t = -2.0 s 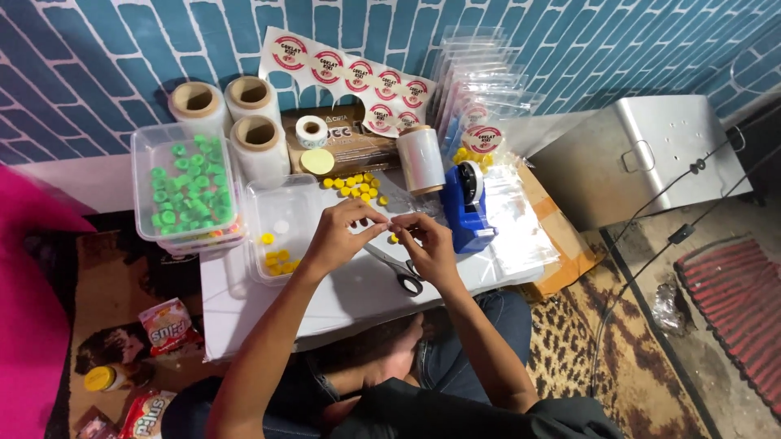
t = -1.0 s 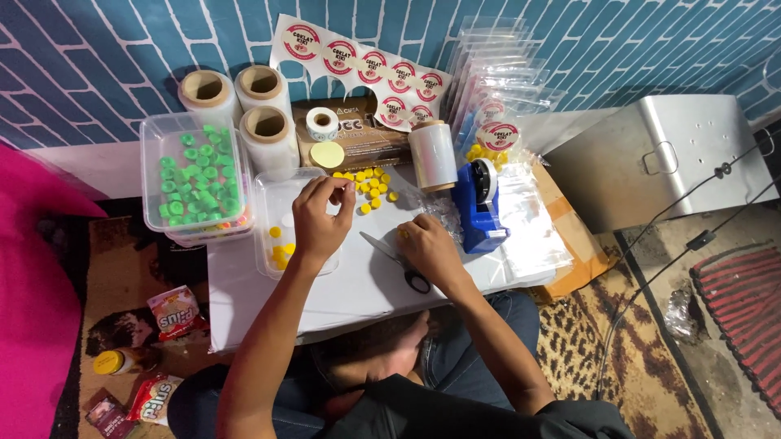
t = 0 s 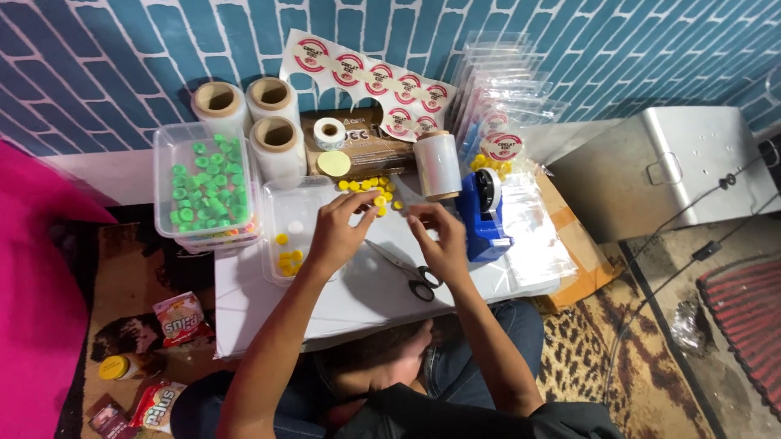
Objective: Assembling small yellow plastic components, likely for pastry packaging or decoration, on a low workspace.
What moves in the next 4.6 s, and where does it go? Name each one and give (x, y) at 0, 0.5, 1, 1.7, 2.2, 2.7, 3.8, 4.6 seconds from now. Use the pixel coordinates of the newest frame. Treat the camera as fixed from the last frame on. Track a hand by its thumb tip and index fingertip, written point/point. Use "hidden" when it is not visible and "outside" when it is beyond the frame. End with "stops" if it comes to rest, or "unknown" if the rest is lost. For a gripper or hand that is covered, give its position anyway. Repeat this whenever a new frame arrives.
short strip of clear tape: hidden hidden (506, 244) (509, 251) (504, 253) (466, 252) (379, 200) (376, 201)
right hand: (407, 219)/(409, 210) (504, 232)/(501, 237) (512, 234)/(508, 241) (517, 255)/(512, 265) (509, 254)/(507, 255) (466, 257)/(460, 256) (390, 201)/(382, 195) (382, 205)/(376, 199)

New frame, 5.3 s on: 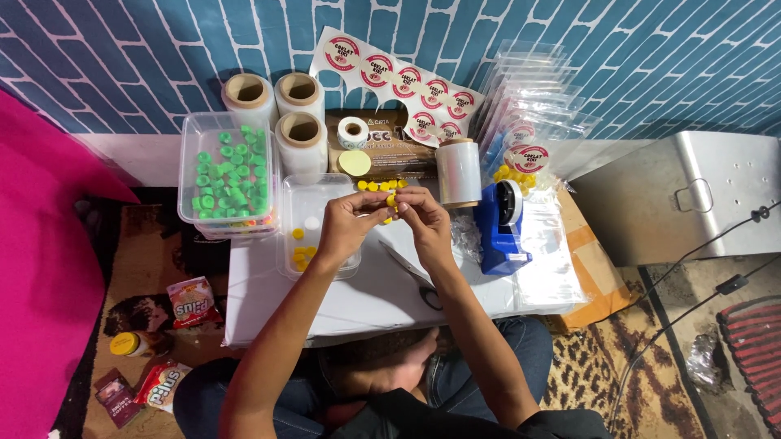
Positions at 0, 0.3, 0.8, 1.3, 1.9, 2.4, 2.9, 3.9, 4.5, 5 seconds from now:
left hand: (392, 214)/(389, 195) (392, 213)/(389, 195) (397, 213)/(391, 196) (395, 209)/(390, 196) (393, 212)/(393, 199) (389, 210)/(388, 196) (385, 204)/(392, 187) (392, 209)/(390, 195) (391, 207)/(391, 195) (347, 178)/(355, 179)
right hand: (400, 203)/(395, 197) (400, 203)/(396, 196) (400, 203)/(396, 196) (401, 203)/(396, 194) (402, 204)/(401, 191) (394, 195)/(398, 179) (391, 192)/(395, 177) (394, 206)/(392, 195) (393, 208)/(393, 195) (389, 201)/(403, 183)

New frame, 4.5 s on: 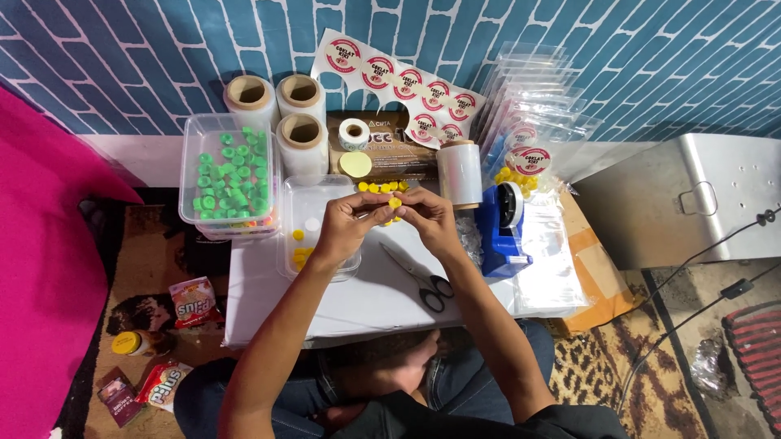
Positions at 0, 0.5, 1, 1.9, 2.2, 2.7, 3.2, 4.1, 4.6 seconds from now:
left hand: (391, 209)/(392, 197) (348, 181)/(356, 181) (349, 181)/(357, 185) (323, 176)/(346, 192) (326, 177)/(347, 190) (328, 178)/(347, 193) (329, 177)/(350, 195) (377, 194)/(354, 166) (391, 208)/(385, 183)
right hand: (394, 210)/(394, 198) (390, 203)/(404, 185) (385, 213)/(383, 204) (392, 214)/(392, 210) (393, 204)/(397, 193) (391, 195)/(399, 175) (389, 191)/(396, 180) (417, 193)/(412, 193) (422, 203)/(419, 197)

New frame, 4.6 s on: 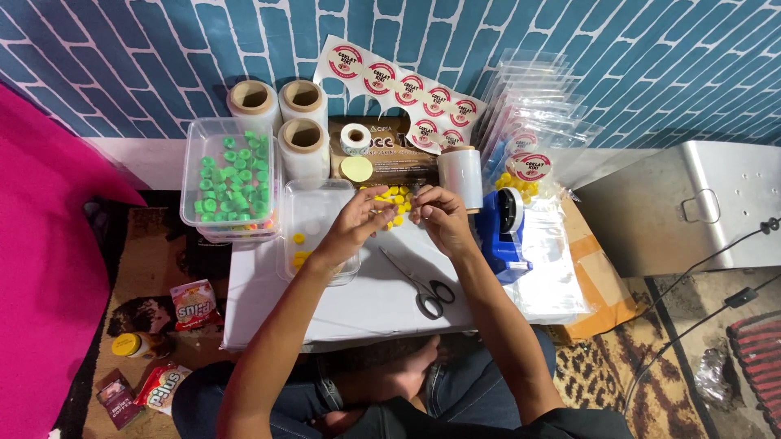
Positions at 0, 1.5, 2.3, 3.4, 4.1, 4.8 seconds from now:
left hand: (391, 213)/(386, 188) (378, 206)/(371, 205) (371, 198)/(367, 188) (377, 208)/(377, 196) (376, 215)/(379, 198) (377, 207)/(380, 200)
right hand: (423, 208)/(419, 202) (406, 205)/(403, 190) (416, 196)/(416, 183) (425, 190)/(424, 180) stops

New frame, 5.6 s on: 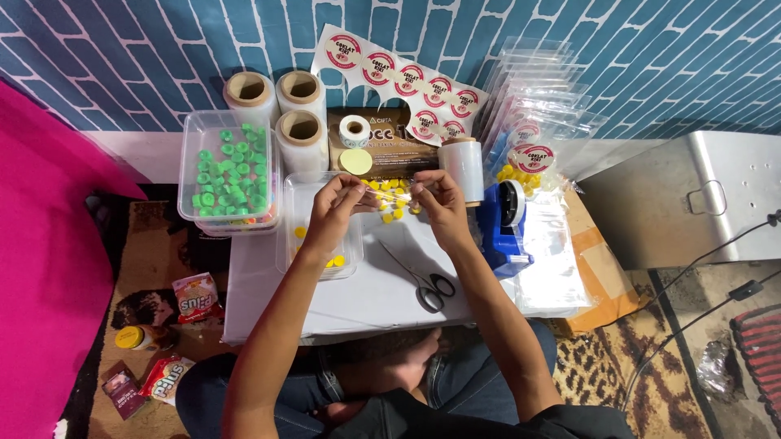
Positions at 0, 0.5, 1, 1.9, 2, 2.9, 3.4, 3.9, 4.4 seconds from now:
small yellow round piece: hidden hidden hidden hidden hidden (350, 254) (388, 203) (399, 202) (410, 201)
small piece of clear plastic film: (390, 195) (391, 197) (388, 201) (379, 198) (391, 203) (407, 203) (406, 204) (409, 200) (410, 199)
left hand: (360, 186)/(362, 186) (367, 186)/(364, 178) (364, 185)/(367, 187) (363, 188)/(364, 184) (352, 197)/(353, 192) (341, 257)/(340, 256) (386, 212)/(378, 187) (404, 205)/(410, 197) (401, 201)/(407, 178)
right hand: (417, 186)/(418, 175) (418, 186)/(417, 175) (414, 186)/(411, 175) (418, 187)/(417, 194) (423, 186)/(421, 192) (425, 185)/(424, 188) (416, 184)/(416, 188) (412, 188)/(410, 195) (409, 195)/(409, 185)

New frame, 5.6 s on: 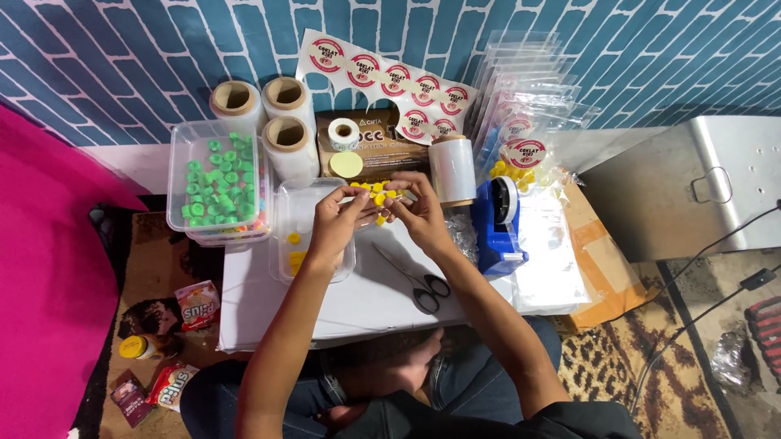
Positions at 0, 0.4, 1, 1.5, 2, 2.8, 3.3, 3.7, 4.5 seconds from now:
small yellow round piece: (379, 199) (378, 202) (380, 205) (378, 203) (383, 202) (403, 193) (381, 191) (384, 201) (381, 205)
small piece of clear plastic film: (379, 200) (376, 204) (378, 205) (376, 204) (382, 203) (403, 194) (381, 192) (383, 201) (381, 205)
left hand: (365, 192)/(365, 191) (363, 193)/(362, 196) (361, 195)/(359, 195) (361, 197)/(360, 194) (377, 208)/(377, 203) (379, 197)/(364, 178) (379, 204)/(377, 195) (379, 209)/(378, 200) (374, 208)/(376, 204)
right hand: (387, 200)/(393, 174) (377, 212)/(379, 192) (377, 209)/(377, 193) (381, 205)/(390, 178) (383, 206)/(396, 186) (401, 197)/(413, 187) (382, 217)/(395, 192) (389, 204)/(388, 192) (385, 210)/(382, 198)

